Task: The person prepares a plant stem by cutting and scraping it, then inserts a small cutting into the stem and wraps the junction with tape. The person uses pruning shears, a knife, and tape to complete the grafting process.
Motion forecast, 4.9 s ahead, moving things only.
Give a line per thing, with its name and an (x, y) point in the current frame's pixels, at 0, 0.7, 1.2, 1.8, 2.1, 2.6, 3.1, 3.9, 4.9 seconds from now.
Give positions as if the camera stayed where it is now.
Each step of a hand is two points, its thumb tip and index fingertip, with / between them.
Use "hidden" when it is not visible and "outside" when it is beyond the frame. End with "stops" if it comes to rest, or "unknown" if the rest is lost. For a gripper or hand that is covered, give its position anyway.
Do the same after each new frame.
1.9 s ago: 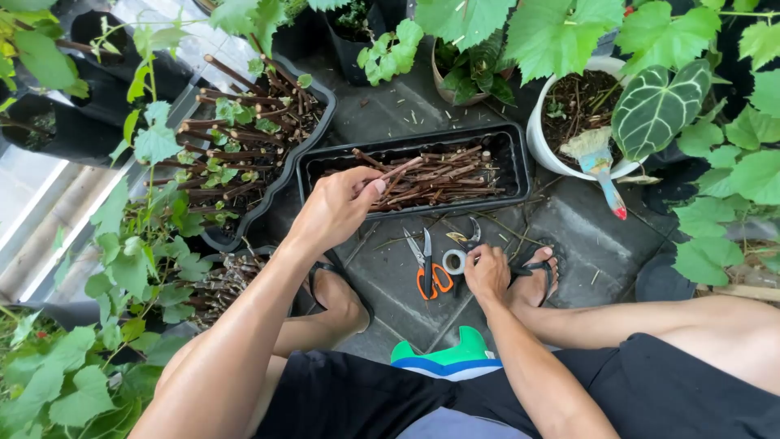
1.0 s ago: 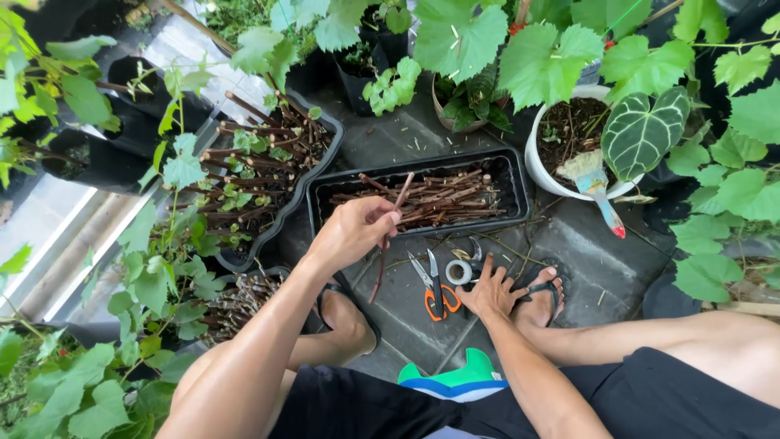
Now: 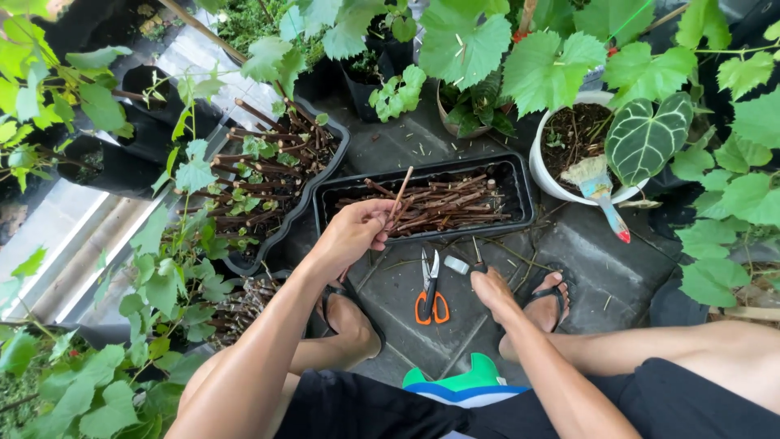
reddish-brown stem cutting: (381, 226) (388, 221) (389, 232) (392, 246) (391, 251) (385, 240) (390, 219) (394, 208) (415, 206)
black and red pruning shears: (481, 271) (465, 229) (463, 229) (458, 246) (456, 249) (460, 263) (471, 276) stops
black-handled grafting knife: (431, 284) (431, 284) (431, 284) (431, 284) (431, 284) (431, 284) (431, 284) (449, 241) (467, 206)
roll of clear grafting tape: (456, 265) (449, 250) stops
left hand: (382, 220)/(395, 207) (393, 221)/(402, 204) (397, 228)/(405, 214) (405, 240)/(407, 231) (405, 242)/(406, 235) (398, 238)/(399, 234) (401, 212)/(407, 207) (411, 209)/(420, 201) (426, 206)/(439, 199)
right hand: (476, 278)/(480, 271) (465, 254)/(470, 234) (460, 254)/(461, 235) (454, 268)/(460, 257) (445, 270)/(453, 258) (457, 284)/(464, 268) (460, 282)/(462, 270) (453, 259)/(444, 230) (435, 215)/(438, 204)

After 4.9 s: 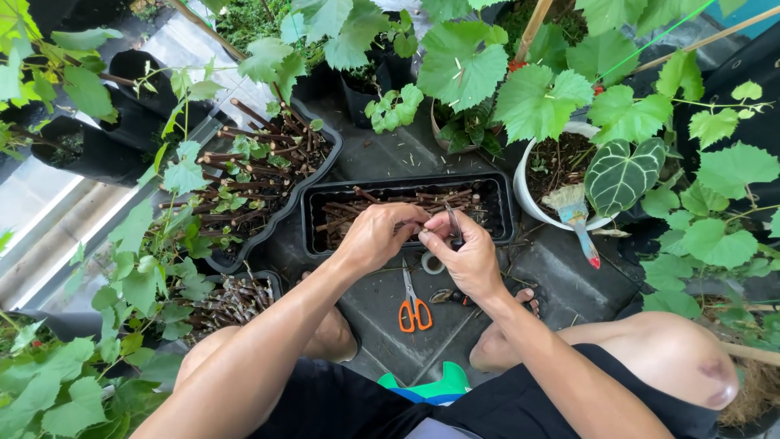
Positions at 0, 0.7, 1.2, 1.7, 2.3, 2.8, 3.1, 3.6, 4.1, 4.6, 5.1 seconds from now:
black-handled grafting knife: (455, 229) (440, 240) (441, 243) stops
right hand: (423, 234)/(427, 224) (443, 236)/(422, 218) stops

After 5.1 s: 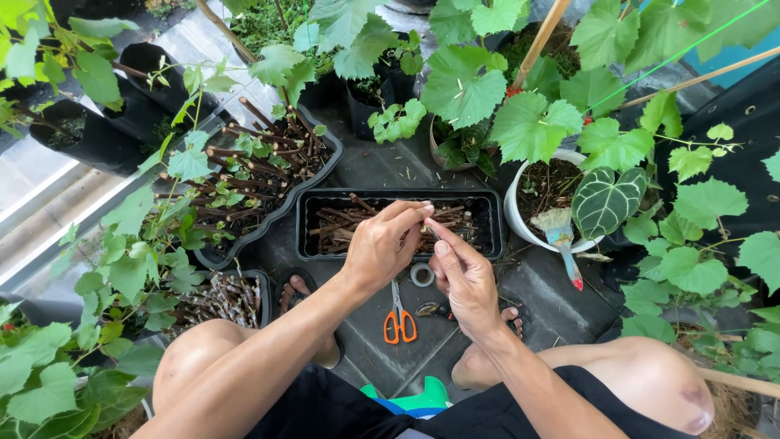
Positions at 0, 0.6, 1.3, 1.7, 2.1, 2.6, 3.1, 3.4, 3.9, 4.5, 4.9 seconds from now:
reddish-brown stem cutting: (409, 226) (409, 232) (399, 207) (383, 187) (393, 205) (389, 194) (392, 196) (396, 197) stops
black-handled grafting knife: (441, 254) (445, 281) (474, 253) (436, 295) (449, 286) stops
roll of clear grafting tape: (422, 276) (422, 276) (422, 276) (422, 276) (422, 276) (422, 276) (420, 280) (415, 298) stops
thin greenish twig: hidden hidden hidden hidden hidden (467, 295) (448, 296) (433, 294) (433, 294) (446, 300) (451, 299)
left hand: (419, 221)/(429, 222) (430, 224)/(437, 222) (412, 203)/(418, 200) (396, 187)/(403, 178) (421, 200)/(417, 215) (414, 194)/(416, 187) (411, 198)/(417, 190) (414, 201)/(419, 193) (415, 203)/(420, 196) (416, 196)/(421, 202) (415, 199)/(421, 207)
right hand: (441, 244)/(429, 222) (448, 243)/(429, 218) (479, 228)/(463, 216) (434, 300)/(429, 299) (436, 301)/(432, 282) (473, 289)/(476, 287) (467, 295)/(473, 282) (467, 296)/(463, 292) (459, 300)/(459, 296) (487, 291)/(488, 286) (488, 284)/(494, 281)

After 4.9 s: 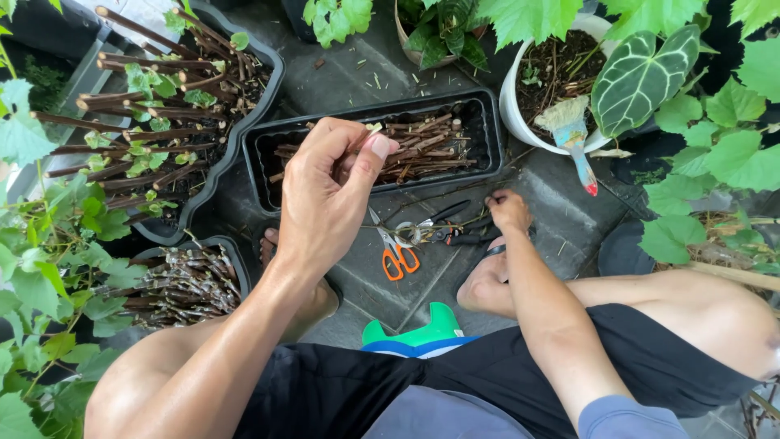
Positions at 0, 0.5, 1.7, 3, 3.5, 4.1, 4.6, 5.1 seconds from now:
reddish-brown stem cutting: (351, 149) (357, 159) (375, 190) (378, 187) (349, 164) (279, 148) (247, 139) (333, 158)
thin greenish twig: (448, 222) (444, 212) (446, 222) (443, 220) (403, 222) stops
left hand: (377, 140)/(389, 148) (382, 152)/(393, 157) (400, 184)/(402, 195) (404, 184)/(407, 190) (389, 174)/(393, 158) (319, 151)/(330, 143) (294, 137)/(307, 128) (367, 170)/(377, 158)
right hand: (488, 199)/(494, 195) (508, 180)/(509, 176) (500, 177)/(499, 174) (511, 176)/(512, 169) (457, 193)/(461, 199) (360, 246)/(361, 240) (392, 230)/(378, 212) (414, 230)/(419, 232)

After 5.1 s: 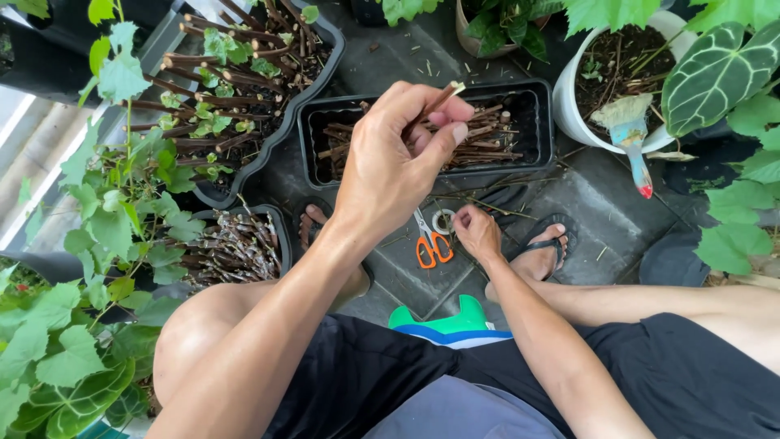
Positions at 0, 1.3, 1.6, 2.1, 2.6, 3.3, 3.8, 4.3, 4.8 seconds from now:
reddish-brown stem cutting: (425, 112) (346, 195) (327, 180) (331, 173) (362, 168) (369, 184) (379, 180) (390, 200) (406, 216)
black and red pruning shears: (497, 219) (497, 219) (497, 219) (488, 222) (456, 239) (478, 250) (479, 246) (498, 235) (493, 232)
thin greenish twig: (475, 194) (475, 194) (475, 194) (466, 187) (481, 164) (440, 180) (433, 187) (448, 191) (438, 224)
left hand: (458, 127)/(470, 115) (387, 197)/(375, 199) (371, 184)/(368, 183) (376, 176)/(375, 170) (401, 170)/(403, 172) (414, 196)/(417, 200) (424, 186)/(424, 191) (428, 187)/(429, 195) (440, 202)/(445, 191)
right hand: (454, 218)/(459, 221) (426, 223)/(422, 233) (485, 188)/(474, 195) (499, 220)/(493, 209) (452, 261)/(461, 251) (456, 269)/(469, 270) (452, 260)/(462, 266) (464, 249)/(462, 228) (451, 249)/(458, 221)

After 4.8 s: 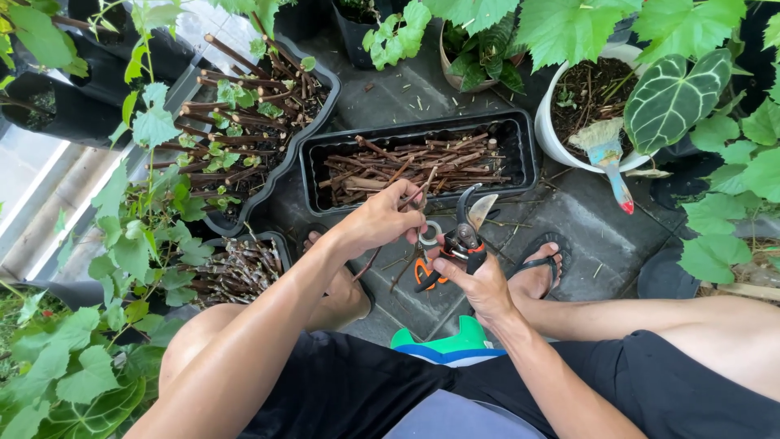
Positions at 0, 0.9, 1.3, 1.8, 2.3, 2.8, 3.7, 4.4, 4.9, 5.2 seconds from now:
reddish-brown stem cutting: (389, 233) (375, 202) (343, 200) (342, 207) (352, 209) (368, 231) (371, 242) (370, 243) (375, 223) (377, 220)
black and red pruning shears: (464, 244) (482, 237) (487, 234) (613, 200) (461, 268) (456, 263) stops
thin greenish twig: (414, 238) (439, 230) (441, 234) (465, 207) (463, 180) (477, 228) (472, 235) (427, 246) (428, 214) (428, 212)
left hand: (419, 219)/(424, 209) (411, 188)/(415, 187) (390, 211)/(393, 212) (383, 210)/(391, 218) (392, 208)/(400, 218) (409, 243)/(412, 247) (408, 250)/(413, 254) (406, 251)/(411, 256) (411, 225)/(413, 223) (410, 227)/(410, 220)
right hand: (433, 263)/(440, 237) (447, 254)/(451, 238) (446, 253)/(454, 232) (606, 196)/(592, 183) (449, 275)/(448, 281) (446, 275)/(447, 287) (443, 281)/(443, 292) (441, 273)/(447, 304) (442, 270)/(435, 289) (439, 272)/(439, 296)

